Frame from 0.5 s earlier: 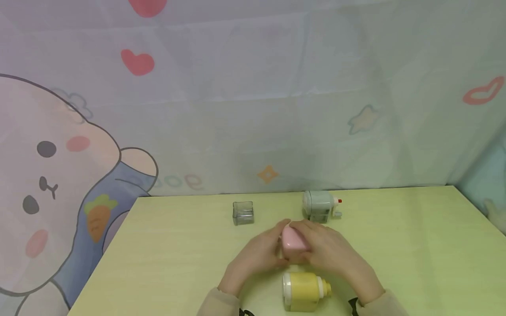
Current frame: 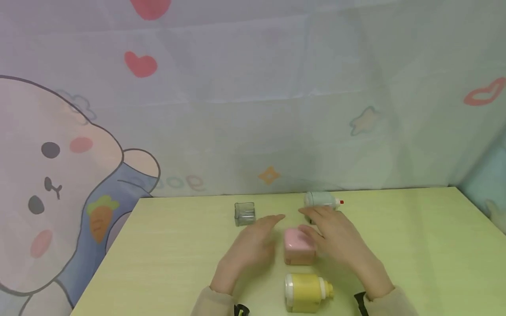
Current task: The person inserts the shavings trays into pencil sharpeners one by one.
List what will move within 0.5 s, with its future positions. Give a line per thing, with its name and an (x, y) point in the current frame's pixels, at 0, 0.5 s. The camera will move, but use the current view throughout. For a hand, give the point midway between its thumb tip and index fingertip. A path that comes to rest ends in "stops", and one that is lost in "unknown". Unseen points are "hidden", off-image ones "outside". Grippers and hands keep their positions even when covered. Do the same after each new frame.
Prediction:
left hand: (281, 222) (270, 210)
right hand: (303, 214) (316, 200)

